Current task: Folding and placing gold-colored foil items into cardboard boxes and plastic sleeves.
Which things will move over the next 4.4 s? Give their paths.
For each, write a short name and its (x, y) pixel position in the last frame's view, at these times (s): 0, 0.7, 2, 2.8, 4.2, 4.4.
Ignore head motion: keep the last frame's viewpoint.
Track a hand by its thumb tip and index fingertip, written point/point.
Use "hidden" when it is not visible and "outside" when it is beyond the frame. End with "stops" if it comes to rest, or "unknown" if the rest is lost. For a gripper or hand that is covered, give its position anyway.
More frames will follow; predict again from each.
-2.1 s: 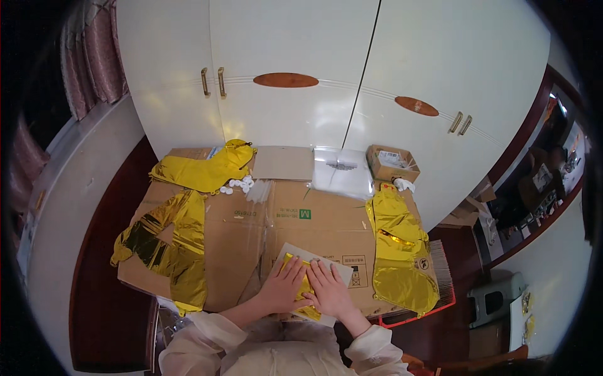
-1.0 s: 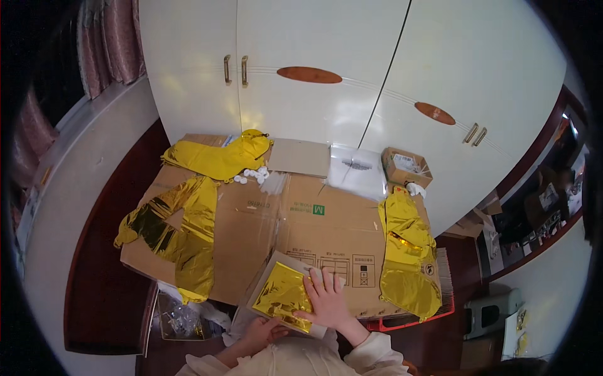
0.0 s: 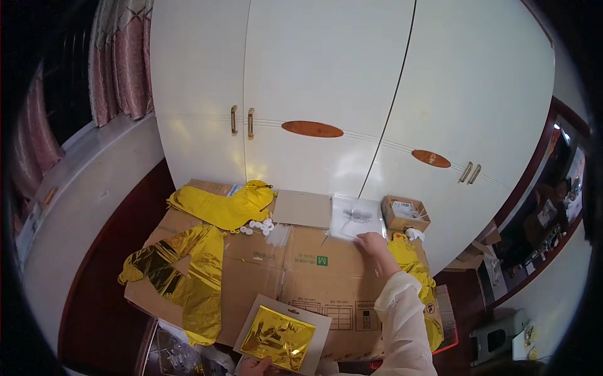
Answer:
folded gold foil on backing card: (280, 337) (258, 329) (291, 336) (287, 315) (295, 314) (294, 314)
clear plastic sleeve with printed warning: (356, 220) (322, 277) (308, 289) (290, 303) (296, 311) (296, 311)
left hand: (264, 357)/(268, 359) (251, 351)/(256, 350) (281, 354)/(287, 356) (279, 338)/(286, 341) (285, 340)/(292, 337) (282, 341)/(290, 337)
right hand: (358, 239)/(359, 238) (325, 311)/(324, 301) (306, 316)/(306, 312) (295, 333)/(293, 328) (300, 346)/(299, 329) (298, 344)/(296, 327)

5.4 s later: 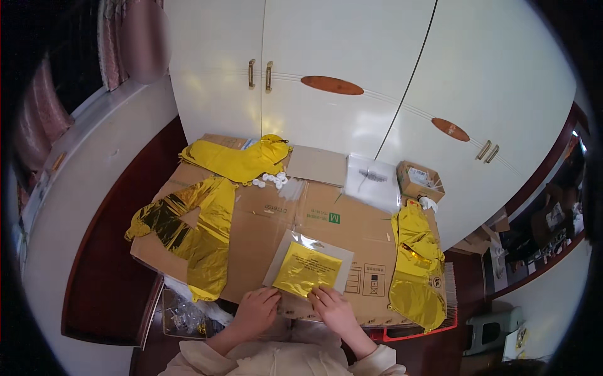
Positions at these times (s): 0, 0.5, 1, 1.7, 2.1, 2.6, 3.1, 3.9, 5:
folded gold foil on backing card: (308, 270) (319, 255) (323, 243) (324, 243) (320, 249) (330, 271) (331, 272) stops
clear plastic sleeve with printed warning: (309, 268) (320, 253) (324, 242) (325, 243) (321, 248) (331, 270) (332, 271) stops
small white ribbon roll: (255, 182) (255, 182) (277, 212) (316, 260) hidden hidden hidden hidden hidden
left hand: (276, 308)/(279, 297) (288, 283)/(289, 276) (259, 186)/(259, 186) (315, 283)/(311, 273) (322, 296)/(314, 272) (277, 219)/(274, 219) (277, 188)/(273, 187) (270, 296)/(269, 292) (289, 285)/(292, 278)
right hand: (316, 305)/(313, 295) (319, 285)/(319, 277) (333, 262)/(336, 257) (328, 267)/(329, 261) (324, 277)/(323, 269) (321, 298)/(326, 295) (307, 289)/(312, 269) (309, 289)/(312, 271) (307, 297)/(304, 280)

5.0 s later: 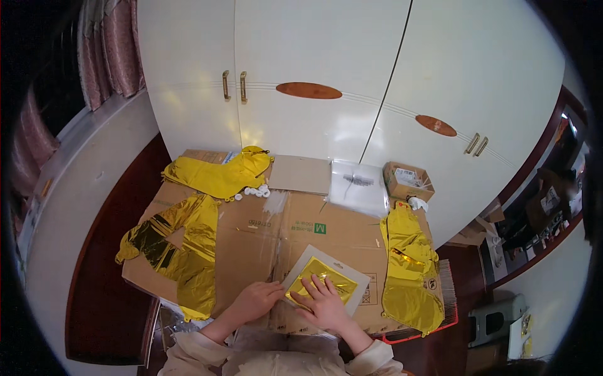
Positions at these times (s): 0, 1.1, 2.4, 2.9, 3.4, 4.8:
folded gold foil on backing card: (324, 285) (328, 287) (323, 292) (316, 299) stops
clear plastic sleeve with printed warning: (325, 284) (328, 286) (323, 291) (317, 298) stops
left hand: (279, 299)/(282, 292) (284, 315)/(288, 304) (282, 335)/(286, 317) (279, 338)/(281, 325) (282, 326)/(284, 319) (275, 320)/(273, 317)
right hand: (298, 309)/(294, 293) (288, 325)/(290, 318) (359, 344)/(371, 319) (344, 343)/(347, 330) (343, 343)/(348, 331) (347, 325)/(351, 317)

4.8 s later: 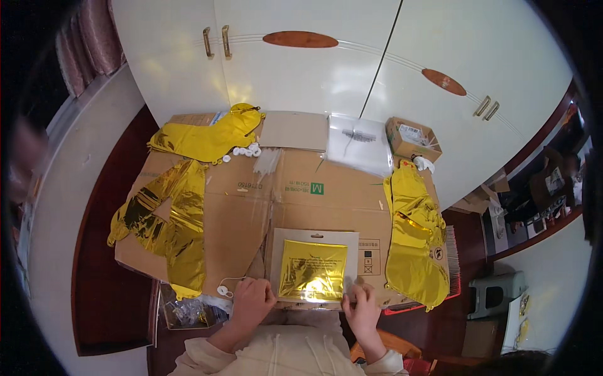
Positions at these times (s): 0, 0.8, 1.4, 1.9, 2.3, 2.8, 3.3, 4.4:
left hand: (270, 293)/(268, 291) (278, 308)/(268, 280) (279, 272)/(264, 245) (269, 274)/(258, 242) (264, 274)/(257, 237) (266, 282)/(262, 245) (275, 279)/(272, 244) (274, 285)/(266, 259)
right hand: (348, 297)/(352, 289) (352, 295)/(361, 283) (349, 271)/(346, 263) (348, 274)/(345, 265) (345, 274)/(341, 267) (352, 259)/(350, 250) (338, 279)/(344, 257) (355, 256)/(348, 249)

